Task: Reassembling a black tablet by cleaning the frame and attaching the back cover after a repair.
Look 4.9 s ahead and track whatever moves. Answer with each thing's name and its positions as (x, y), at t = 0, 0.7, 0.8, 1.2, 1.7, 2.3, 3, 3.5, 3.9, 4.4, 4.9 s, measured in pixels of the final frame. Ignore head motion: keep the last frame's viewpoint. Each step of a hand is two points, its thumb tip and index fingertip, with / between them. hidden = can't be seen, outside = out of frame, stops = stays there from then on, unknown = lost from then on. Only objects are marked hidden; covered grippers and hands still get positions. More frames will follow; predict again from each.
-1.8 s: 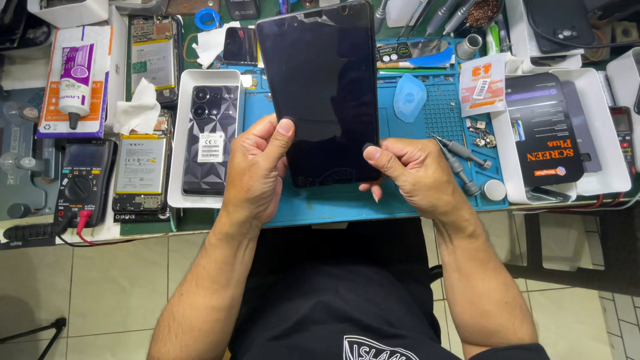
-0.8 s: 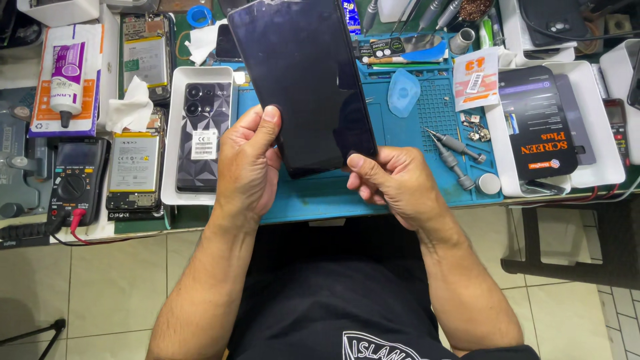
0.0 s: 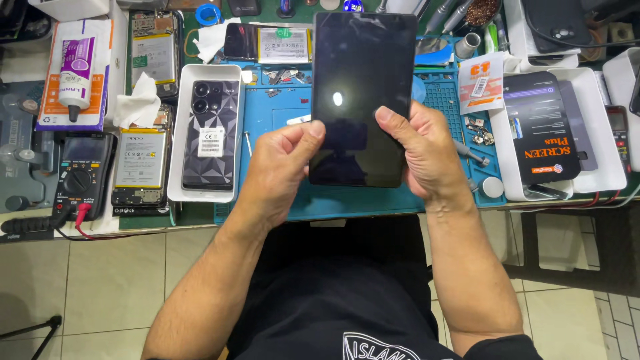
black tablet: (361, 99) (379, 96) (381, 94) (382, 92) (376, 93) (373, 97) (371, 102) (375, 102) (382, 99) (375, 106) (374, 87)
left hand: (315, 131)/(328, 131) (331, 154)/(344, 158) (333, 156)/(346, 163) (328, 150)/(341, 161) (355, 159)/(357, 182) (376, 174)/(371, 198) (346, 127)/(373, 152) (343, 130)/(364, 152) (347, 158)/(350, 170) (352, 175)/(351, 174) (356, 141)/(354, 144)
right hand: (377, 105)/(369, 105) (399, 104)/(391, 94) (400, 101)/(391, 90) (402, 104)/(397, 96) (392, 104)/(387, 96) (390, 103)/(385, 108) (403, 101)/(400, 112) (407, 107)/(404, 118) (408, 104)/(394, 89) (400, 88)/(374, 93) (393, 90)/(374, 99)

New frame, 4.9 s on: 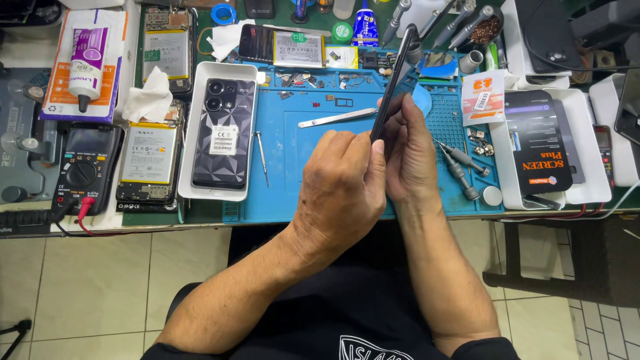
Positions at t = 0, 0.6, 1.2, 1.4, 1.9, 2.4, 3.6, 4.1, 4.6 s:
black tablet: (393, 92) (390, 96) (373, 122) (371, 122) (361, 124) (360, 124) (365, 142) (372, 144) (372, 147)
left hand: (379, 143)/(374, 146) (374, 124)/(365, 140) (358, 126)/(372, 107) (348, 126)/(360, 106) (342, 129)/(349, 104) (342, 129)/(349, 106) (346, 151)/(353, 126) (342, 158)/(362, 144) (344, 162)/(362, 150)
right hand: (406, 97)/(387, 105) (402, 96)/(387, 112) (384, 98)/(360, 107) (371, 113)/(366, 104) (347, 126)/(367, 91) (349, 129)/(365, 93) (358, 150)/(376, 97) (360, 150)/(390, 87) (364, 156)/(397, 93)

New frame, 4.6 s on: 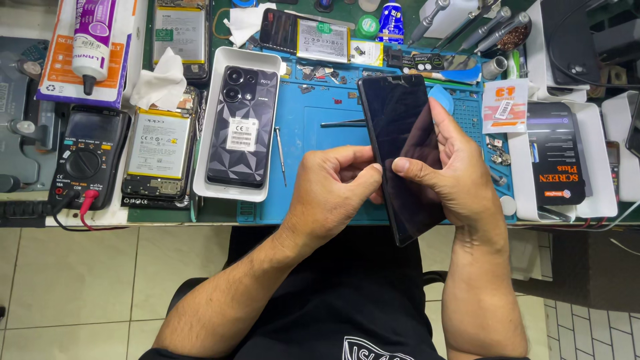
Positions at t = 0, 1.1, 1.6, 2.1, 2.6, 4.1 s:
black tablet: (405, 155) (402, 163) (402, 167) (401, 167) (399, 168) (400, 162)
left hand: (378, 169)/(397, 158) (380, 154)/(375, 186) (366, 134)/(366, 162) (368, 129)/(368, 160) (368, 127)/(376, 157) (374, 130)/(386, 127)
right hand: (396, 163)/(430, 99) (395, 175)/(422, 108) (392, 179)/(420, 111) (395, 175)/(408, 114) (403, 169)/(400, 120) (393, 168)/(423, 123)

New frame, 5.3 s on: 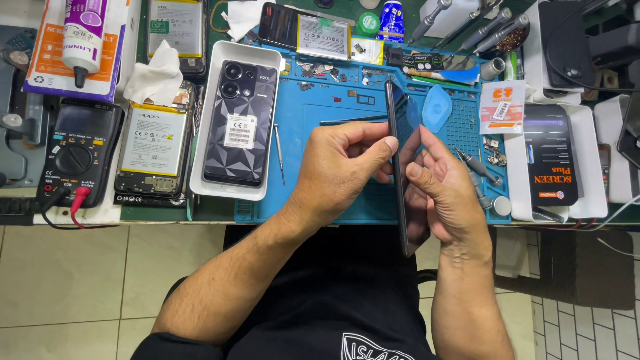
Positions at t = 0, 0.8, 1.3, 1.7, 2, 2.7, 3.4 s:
black tablet: (404, 165) (404, 164) (392, 165) (390, 166) (387, 165) (408, 167) (402, 174)
left hand: (393, 142)/(397, 127) (380, 141)/(386, 129) (350, 130)/(373, 123) (351, 131)/(374, 125) (353, 132)/(373, 147) (368, 145)/(375, 138) (369, 166)/(378, 157)
right hand: (405, 163)/(416, 126) (421, 159)/(433, 121) (436, 168)/(451, 118) (429, 172)/(449, 117) (428, 169)/(446, 112) (431, 143)/(440, 111) (414, 143)/(415, 117)

